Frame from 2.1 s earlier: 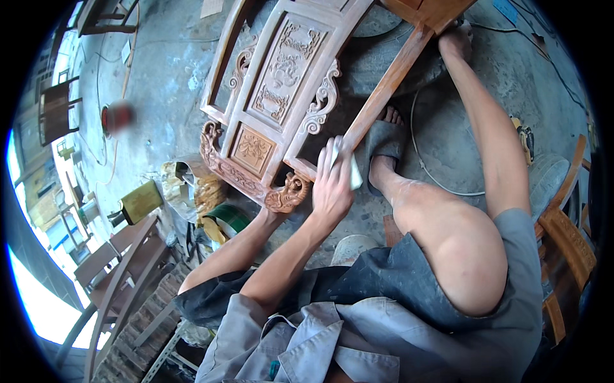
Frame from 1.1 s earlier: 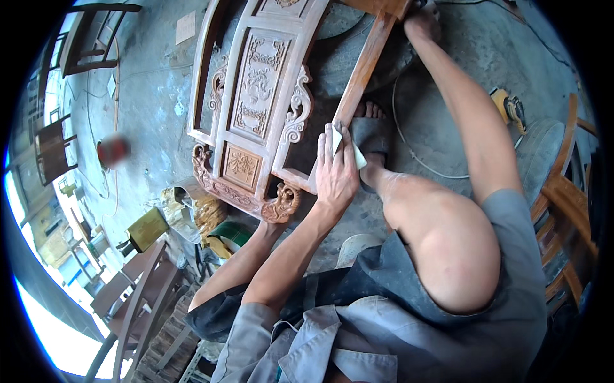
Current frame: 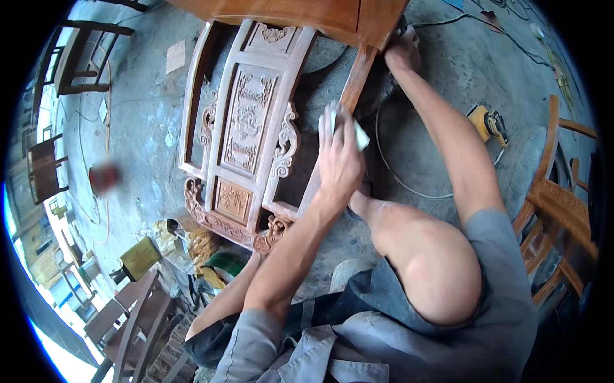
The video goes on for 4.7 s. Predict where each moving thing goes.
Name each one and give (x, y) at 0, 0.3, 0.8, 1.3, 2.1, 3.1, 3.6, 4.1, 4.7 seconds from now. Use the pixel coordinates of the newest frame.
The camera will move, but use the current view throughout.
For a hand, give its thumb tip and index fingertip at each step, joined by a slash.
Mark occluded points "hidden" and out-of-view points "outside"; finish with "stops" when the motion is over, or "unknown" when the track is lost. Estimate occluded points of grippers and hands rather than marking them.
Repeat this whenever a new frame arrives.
folded pale green sandpaper: (355, 133) (332, 208) (361, 116) (337, 179) (349, 153) (382, 69) (399, 83) (367, 91) (380, 79)
left hand: (349, 146)/(344, 107) (325, 215)/(322, 186) (354, 133)/(350, 93) (346, 189)/(325, 156) (330, 141)/(316, 124) (230, 129)/(212, 114) stops
right hand: (396, 28)/(409, 29) (396, 29)/(409, 29) (398, 31)/(412, 30) (403, 38)/(419, 36) (360, 135)/(345, 120) (390, 70)/(368, 42) (401, 80)/(381, 50) (375, 93)/(357, 65) (386, 86)/(371, 55)

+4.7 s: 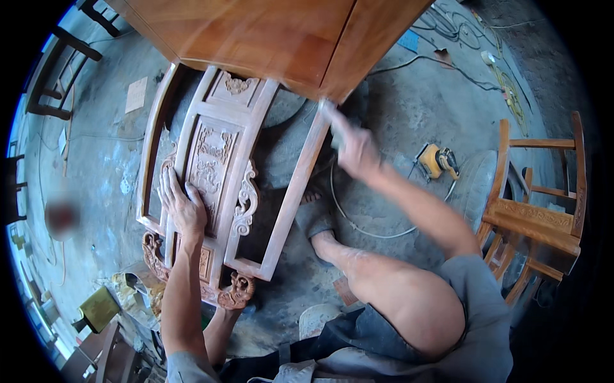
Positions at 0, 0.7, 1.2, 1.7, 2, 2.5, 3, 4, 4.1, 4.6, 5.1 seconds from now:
folded pale green sandpaper: (335, 131) (311, 212) (323, 180) (345, 119) (347, 124) (325, 151) (328, 123) (299, 201) (320, 154) (301, 218) (282, 272)
right hand: (341, 138)/(327, 107) (320, 220)/(301, 208) (328, 178)/(307, 166) (352, 118)/(329, 96) (356, 125)/(335, 100) (334, 155)/(313, 127) (332, 141)/(311, 117) (311, 209)/(300, 204) (317, 174)/(308, 155) (311, 231)/(293, 219) (292, 271)/(268, 259)

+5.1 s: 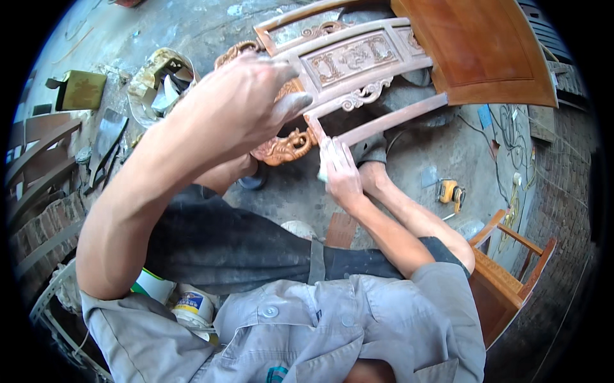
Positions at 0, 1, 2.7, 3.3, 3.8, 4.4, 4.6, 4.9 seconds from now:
folded pale green sandpaper: (325, 167) (322, 160) (308, 135) (307, 130) (341, 161) (360, 150) (334, 167) (377, 132)
left hand: (295, 105)/(285, 77) (287, 82)/(275, 57) (276, 76)/(266, 52) (296, 77)/(285, 52) (295, 68)/(286, 45) (275, 68)/(265, 47) (286, 67)/(274, 46) (270, 69)/(260, 48)
right hand: (330, 172)/(328, 146) (327, 164)/(324, 138) (313, 143)/(313, 117) (309, 141)/(314, 115) (350, 167)/(347, 141) (363, 167)/(354, 146) (350, 167)/(340, 153) (382, 141)/(385, 118)

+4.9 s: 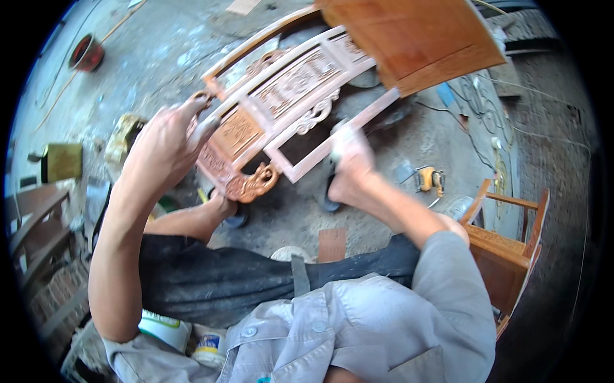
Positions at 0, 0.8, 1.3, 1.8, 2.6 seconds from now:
folded pale green sandpaper: (340, 144) (310, 191) (290, 163) (302, 137) (285, 153)
left hand: (214, 123)/(203, 103) (218, 116)/(205, 105) (218, 117)/(201, 104) (201, 117)/(188, 109) (186, 110)/(172, 110)
right hand: (346, 151)/(343, 128) (319, 197)/(298, 174) (299, 163)/(274, 152) (308, 137)/(278, 139) (292, 153)/(262, 152)

